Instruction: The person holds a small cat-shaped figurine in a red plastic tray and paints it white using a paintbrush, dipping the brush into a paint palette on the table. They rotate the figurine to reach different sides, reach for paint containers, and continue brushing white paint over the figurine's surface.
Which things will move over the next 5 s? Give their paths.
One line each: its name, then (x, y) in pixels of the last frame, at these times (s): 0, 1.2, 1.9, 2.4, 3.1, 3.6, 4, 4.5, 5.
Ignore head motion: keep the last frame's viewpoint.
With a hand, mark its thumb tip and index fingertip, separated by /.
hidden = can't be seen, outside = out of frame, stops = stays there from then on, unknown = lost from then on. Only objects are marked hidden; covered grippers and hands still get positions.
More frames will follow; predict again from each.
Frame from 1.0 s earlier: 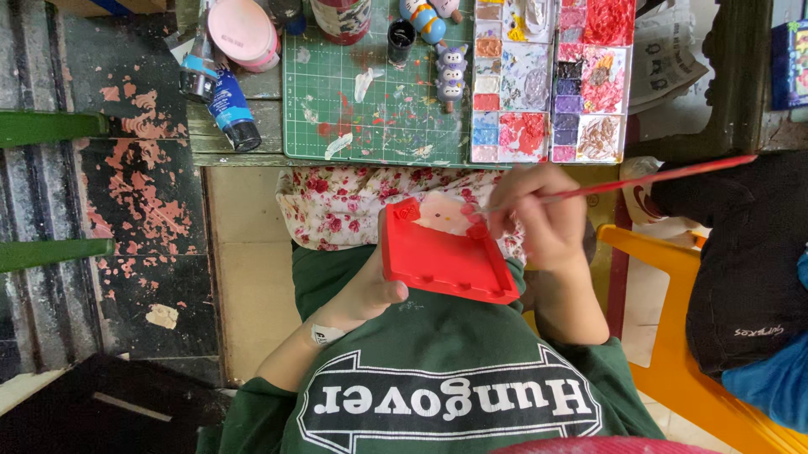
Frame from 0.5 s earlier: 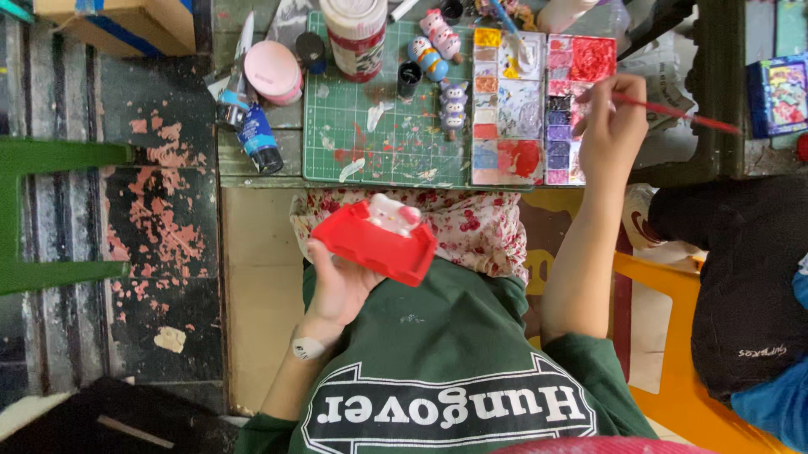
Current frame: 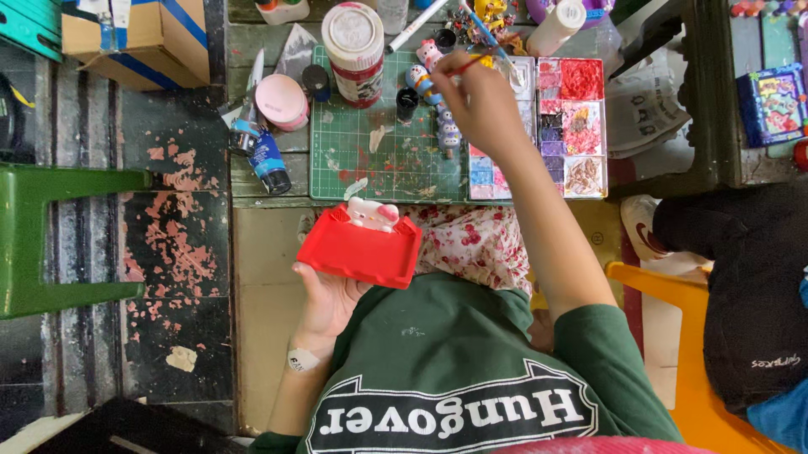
red tray with white cat figurine: (361, 246) (347, 258) (354, 265) (349, 263) (349, 262) (349, 262) (374, 268) (416, 283) (422, 284)
red-handled paintbrush: (470, 64) (533, 52) (639, 129) (615, 134) (624, 121) (620, 120) (627, 174) (545, 270) (544, 274)
left hand: (294, 263)/(345, 227) (276, 272)/(329, 233) (303, 296)/(352, 249) (309, 294)/(344, 240) (308, 290)/(348, 233) (318, 298)/(347, 237) (357, 304)/(378, 241) (425, 339)/(393, 225) (438, 339)/(399, 232)
right hand: (436, 80)/(445, 75) (475, 62)/(482, 72) (597, 119)/(602, 121) (580, 129)/(586, 127) (585, 118)/(588, 123) (587, 117)/(590, 121) (565, 160)/(571, 163) (481, 256)/(476, 252) (480, 258)/(473, 253)

